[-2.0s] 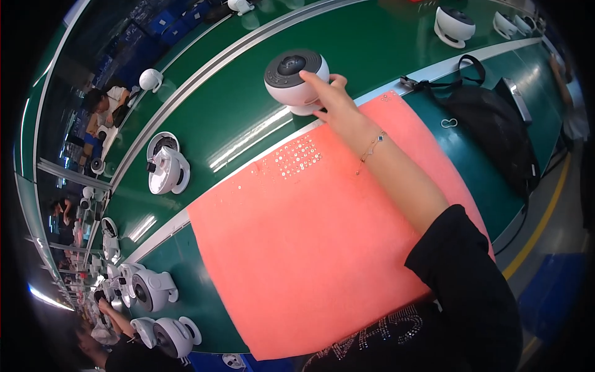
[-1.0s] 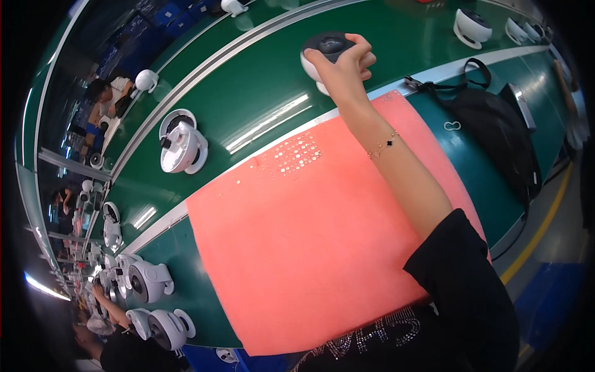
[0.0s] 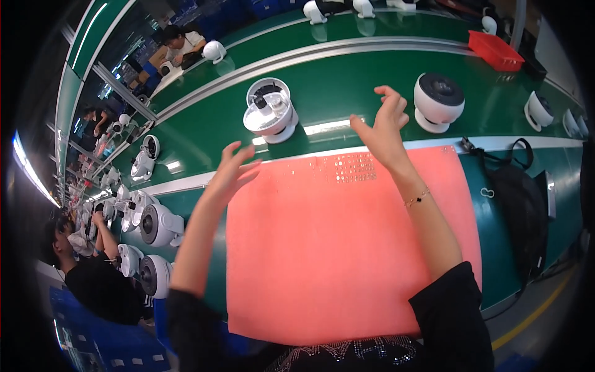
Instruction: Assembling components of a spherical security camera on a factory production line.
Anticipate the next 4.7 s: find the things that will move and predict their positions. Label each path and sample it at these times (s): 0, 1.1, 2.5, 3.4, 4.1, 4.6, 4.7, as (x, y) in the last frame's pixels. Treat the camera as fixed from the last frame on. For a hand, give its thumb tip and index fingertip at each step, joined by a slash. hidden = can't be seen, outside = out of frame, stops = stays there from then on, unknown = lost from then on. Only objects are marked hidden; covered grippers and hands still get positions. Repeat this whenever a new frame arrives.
white spherical camera with black face: (270, 112) (241, 224) (268, 304) (270, 304) (241, 288) (218, 241) (216, 238)
left hand: (254, 154)/(249, 150) (198, 199)/(216, 200) (258, 326)/(245, 322) (264, 322)/(253, 321) (245, 313)/(215, 273) (183, 253)/(208, 218) (181, 251)/(204, 213)
right hand: (356, 122)/(382, 94) (277, 258)/(267, 224) (253, 294)/(277, 278) (251, 310)/(243, 281) (233, 302)/(223, 265) (237, 281)/(230, 211) (238, 278)/(229, 208)

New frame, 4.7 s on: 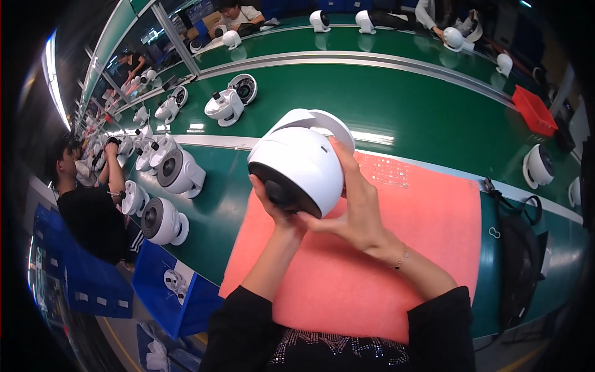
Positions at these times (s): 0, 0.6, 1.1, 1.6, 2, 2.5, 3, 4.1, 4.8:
white spherical camera with black face: (297, 167) (421, 114) (454, 144) stops
white spherical camera with black face: (228, 102) (228, 102) (244, 84) (263, 82) (273, 114) (211, 228) (194, 244) (199, 228) (210, 244)
left hand: (246, 173)/(275, 148) (350, 228)/(344, 187) (252, 104)/(241, 103) (241, 91)/(241, 95) (223, 107)/(235, 113) (244, 170)/(262, 165) (237, 218)/(248, 215) (256, 302)/(257, 279) (247, 278)/(236, 261)
right hand: (304, 215)/(335, 138) (423, 110)/(429, 125) (312, 210)/(309, 177) (319, 204)/(315, 171) (340, 177)/(309, 154) (323, 241)/(332, 206) (274, 273)/(275, 245) (275, 230)/(281, 228) (261, 247)/(283, 242)

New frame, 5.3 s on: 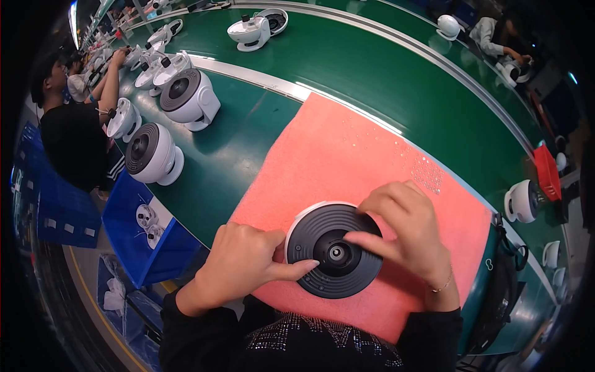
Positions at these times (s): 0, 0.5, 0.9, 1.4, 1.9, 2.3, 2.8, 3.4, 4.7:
white spherical camera with black face: (334, 249) (333, 249) (338, 252) (341, 251) (357, 231) (443, 200) (484, 143) (483, 117) (518, 167)
white spherical camera with black face: (255, 31) (255, 31) (255, 31) (255, 31) (255, 31) (255, 31) (255, 31) (255, 31) (420, 55)
left hand: (308, 268)/(270, 255) (308, 267)/(273, 252) (308, 268)/(271, 258) (316, 271)/(275, 262) (342, 279)/(325, 195) (393, 245)/(382, 146) (384, 111)/(401, 91) (443, 155)/(434, 139) (378, 13)/(370, 31)
right hand: (349, 239)/(366, 223) (345, 284)/(325, 250) (357, 229)/(365, 214) (363, 222)/(381, 228) (361, 266)/(376, 194) (442, 250)/(467, 140) (443, 207)/(506, 133) (502, 127)/(480, 129) (484, 143)/(497, 108)

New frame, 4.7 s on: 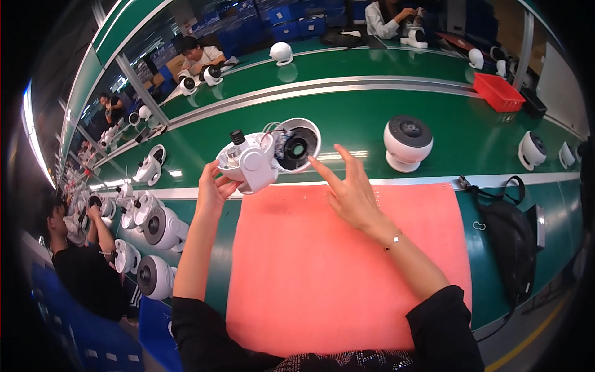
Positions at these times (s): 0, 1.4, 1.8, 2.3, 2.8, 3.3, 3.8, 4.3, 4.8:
white spherical camera with black face: (262, 156) (306, 304) (304, 305) (305, 303) (307, 303) (304, 304) (307, 303) (299, 273) (266, 228)
left hand: (215, 159)/(227, 164) (264, 325)/(246, 297) (255, 326)/(239, 308) (255, 334)/(253, 315) (255, 320)/(237, 315) (257, 318)/(237, 316) (262, 317)/(262, 304) (263, 322)/(226, 275) (209, 261)/(234, 226)
right hand: (337, 186)/(317, 160) (269, 302)/(283, 285) (265, 292)/(281, 284) (261, 289)/(273, 282) (262, 279)/(286, 278) (266, 319)/(253, 304) (263, 292)/(273, 283) (259, 313)/(257, 263) (274, 292)/(279, 223)

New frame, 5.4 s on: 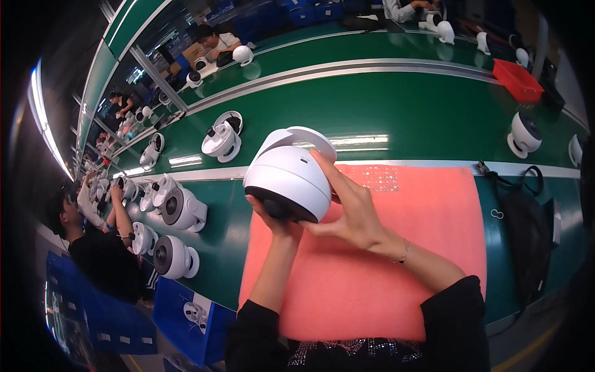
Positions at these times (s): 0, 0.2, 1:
white spherical camera with black face: (289, 179) (290, 164) (295, 153)
left hand: (241, 194)/(269, 160) (244, 185)/(269, 157) (258, 178)/(275, 151)
right hand: (307, 222)/(319, 151) (306, 212)/(324, 142) (319, 182)/(327, 154)

